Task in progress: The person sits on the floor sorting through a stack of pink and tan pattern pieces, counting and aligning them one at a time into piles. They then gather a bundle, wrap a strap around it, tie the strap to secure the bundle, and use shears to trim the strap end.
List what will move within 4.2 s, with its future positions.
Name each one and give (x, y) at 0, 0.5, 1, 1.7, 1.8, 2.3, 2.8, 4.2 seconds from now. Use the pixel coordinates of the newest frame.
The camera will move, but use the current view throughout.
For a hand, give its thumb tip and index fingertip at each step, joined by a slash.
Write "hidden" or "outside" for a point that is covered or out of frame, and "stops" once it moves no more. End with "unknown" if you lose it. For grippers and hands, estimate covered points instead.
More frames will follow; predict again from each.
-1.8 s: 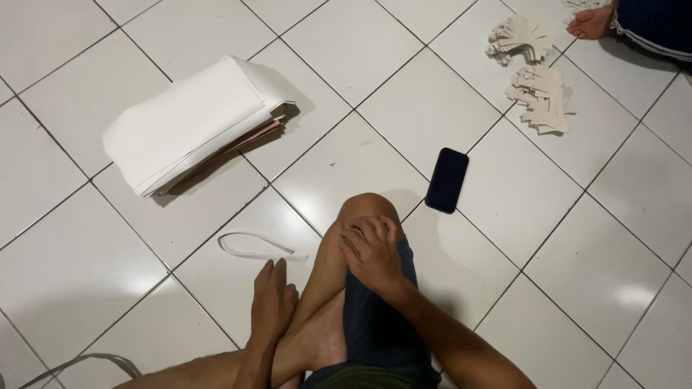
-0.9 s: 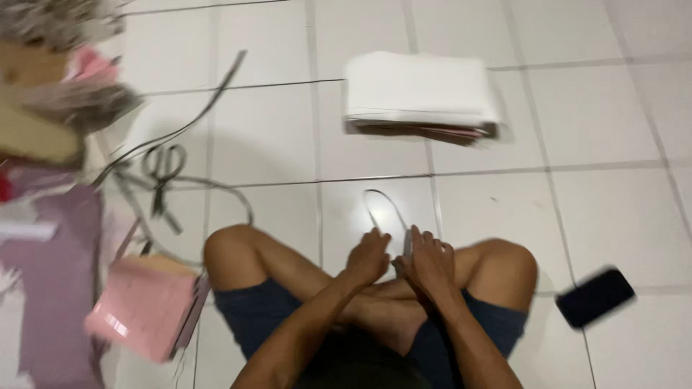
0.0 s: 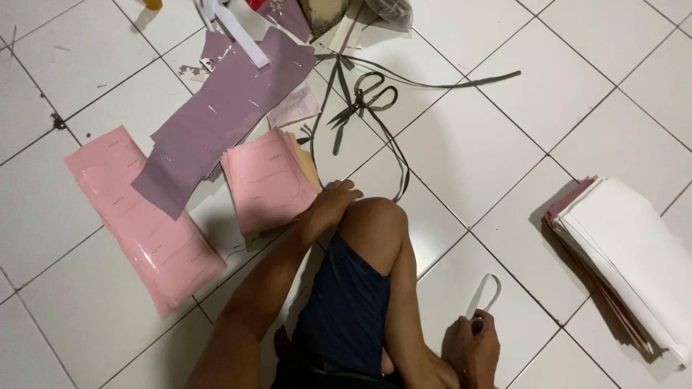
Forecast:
short stack of pink pattern pieces: (269, 182) (269, 182) (268, 177) (232, 119) (218, 99) (263, 189) (299, 196) (299, 196)
long stack of pink pattern pieces: (144, 221) (144, 221) (144, 221) (144, 221) (144, 221) (144, 221) (144, 221) (211, 216)
left hand: (354, 198)/(366, 190) (309, 228)/(313, 229) (262, 204)/(277, 206) (228, 107)/(236, 104) (218, 98)/(225, 92) (284, 206)/(285, 200) (280, 240)/(291, 242) (109, 204)/(123, 153)
right hand: (462, 318)/(475, 313) (465, 317)/(479, 312) (468, 316)/(478, 310) (469, 314)/(476, 310) (470, 314)/(475, 310) (473, 315)/(475, 312) (472, 315)/(475, 311) (474, 312)/(490, 308)

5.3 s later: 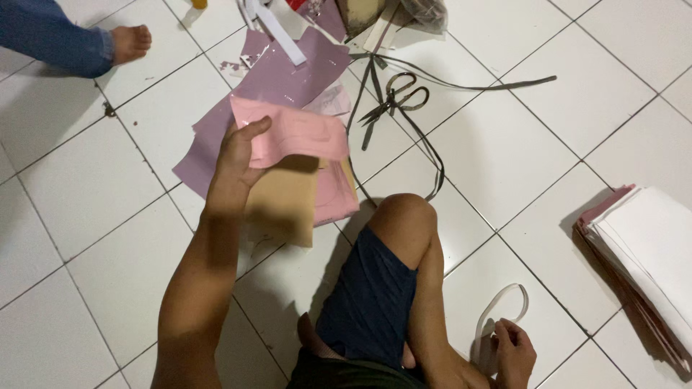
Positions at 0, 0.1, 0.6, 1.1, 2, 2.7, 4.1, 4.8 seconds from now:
long dark grey strap: (425, 140) (425, 140) (425, 140) (425, 140) (425, 140) (425, 140) (425, 140) (502, 187)
long stack of pink pattern pieces: (290, 146) (292, 133) (305, 185) (304, 113) (300, 164) (305, 156) stops
short white strip: (510, 303) (509, 301) (506, 304) (508, 304) (508, 303) (508, 306) (496, 304) (500, 290)
left hand: (267, 115)/(272, 106) (263, 103)/(270, 92) (221, 154)/(234, 118) (271, 86)/(286, 79) (300, 194)/(287, 182) (315, 181)/(271, 159) (487, 229)/(479, 215) (499, 262)/(507, 253)
right hand: (499, 323)/(501, 321) (500, 323)/(502, 322) (499, 322)/(501, 321) (500, 325)/(501, 324) (500, 319)/(502, 319) (502, 328)/(512, 325) (498, 321)/(514, 317) (505, 299)/(501, 290)

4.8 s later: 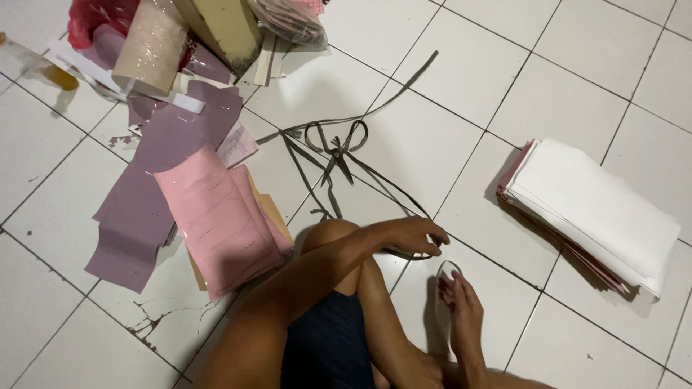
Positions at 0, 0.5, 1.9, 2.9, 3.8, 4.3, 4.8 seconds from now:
long dark grey strap: (395, 192) (407, 189) (419, 252) (425, 229) (420, 221) (490, 268) (536, 328)
black metal shears: (336, 151) (337, 143) (386, 194) (387, 188) (390, 109) (333, 115) (349, 120)
short white strip: (448, 276) (463, 290) stops
left hand: (439, 249)/(445, 237) (361, 146)/(347, 143) (362, 183)/(374, 182) (349, 187)/(346, 191) (365, 131)/(374, 129) (326, 133)/(319, 132) (511, 309)/(505, 315)
right hand: (456, 282)/(453, 272) (407, 256)/(441, 237) (470, 319)/(470, 314) (471, 308)/(466, 307) (473, 316)/(466, 313) outside (571, 378)/(562, 358)

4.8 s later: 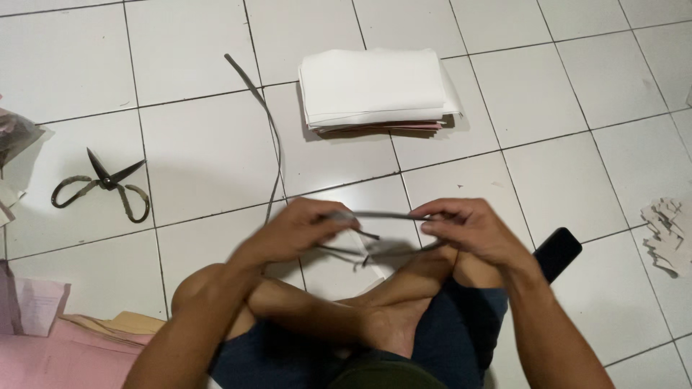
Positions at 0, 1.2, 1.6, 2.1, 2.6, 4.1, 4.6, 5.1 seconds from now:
stack of white, pink and tan sheets: (376, 92) (376, 92) (376, 92) (376, 92) (376, 92) (383, 107) (377, 102) (362, 157)
long dark grey strap: (384, 215) (332, 185) (363, 224) (365, 209) (351, 211) stops
left hand: (349, 224)/(355, 228) (288, 222)/(276, 197) (337, 221)/(335, 221) (219, 216)/(222, 212) (279, 188)/(259, 169) (329, 112)/(317, 105) (318, 121)/(304, 98) (286, 217)/(275, 199)
right hand: (428, 226)/(417, 217) (392, 235)/(391, 230) (414, 238)/(407, 238) (513, 210)/(511, 207) (478, 179)/(496, 162) (431, 98)/(424, 104) (441, 95)/(432, 93) (437, 146)/(432, 131)

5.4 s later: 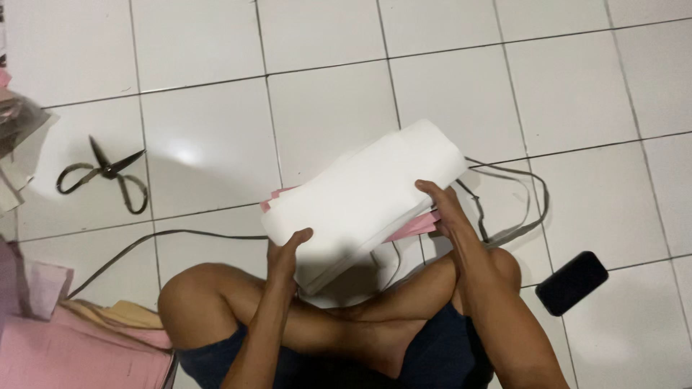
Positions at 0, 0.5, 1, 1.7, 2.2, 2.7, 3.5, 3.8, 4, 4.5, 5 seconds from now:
long dark grey strap: (205, 233) (205, 233) (492, 170) (513, 208) (512, 193) (398, 212) (399, 206) (411, 202) (462, 239) (494, 190) (412, 197)
left hand: (310, 233)/(293, 219) (303, 216)/(229, 197) (419, 160)/(400, 145) (400, 245)/(406, 198) (400, 245)/(407, 203) (308, 191)/(310, 172) (289, 231)/(281, 238) (280, 247)/(271, 247) (235, 258)/(224, 253) (348, 242)/(346, 238) (351, 213)/(349, 210)
right hand: (418, 184)/(420, 179) (473, 179)/(491, 150) (459, 189)/(453, 195) (496, 218)/(495, 223) (504, 177)/(498, 186) (368, 225)/(366, 230) (353, 220)/(350, 223) (379, 223)/(371, 233) (495, 186)/(483, 195) (540, 146)/(522, 157) (382, 219)/(372, 220)

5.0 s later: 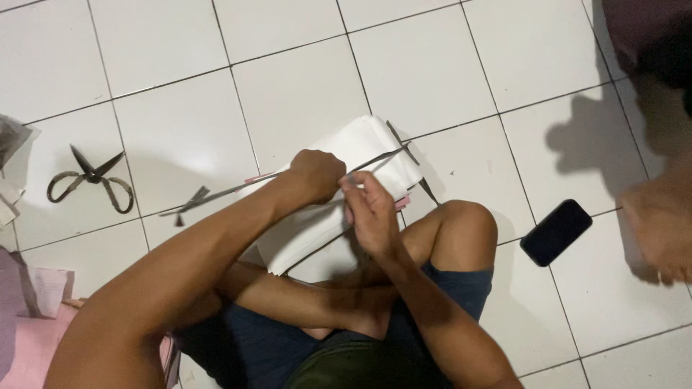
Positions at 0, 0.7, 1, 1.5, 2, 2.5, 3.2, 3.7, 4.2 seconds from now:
stack of white, pink and tan sheets: (335, 194) (335, 194) (335, 194) (335, 194) (335, 194) (335, 194) (339, 198) (402, 58) (338, 177)
long dark grey strap: (373, 161) (357, 170) (346, 175) (326, 179) (332, 189) (333, 190) (339, 198) (458, 24) (337, 166)
left hand: (326, 188)/(325, 186) (315, 194)/(318, 192) (331, 188)/(336, 189) (317, 171)/(318, 170) (301, 168)/(297, 171) (300, 152)/(293, 160) (301, 158)/(305, 167) (254, 76)/(261, 81) (281, 193)/(272, 199)
right hand: (347, 186)/(338, 188) (317, 221)/(316, 220) (327, 201)/(322, 187) (352, 207)/(344, 210) (367, 222)/(359, 231) (360, 231)/(355, 241) (355, 224)/(348, 217) (445, 121)/(432, 115) (392, 184)/(393, 186)

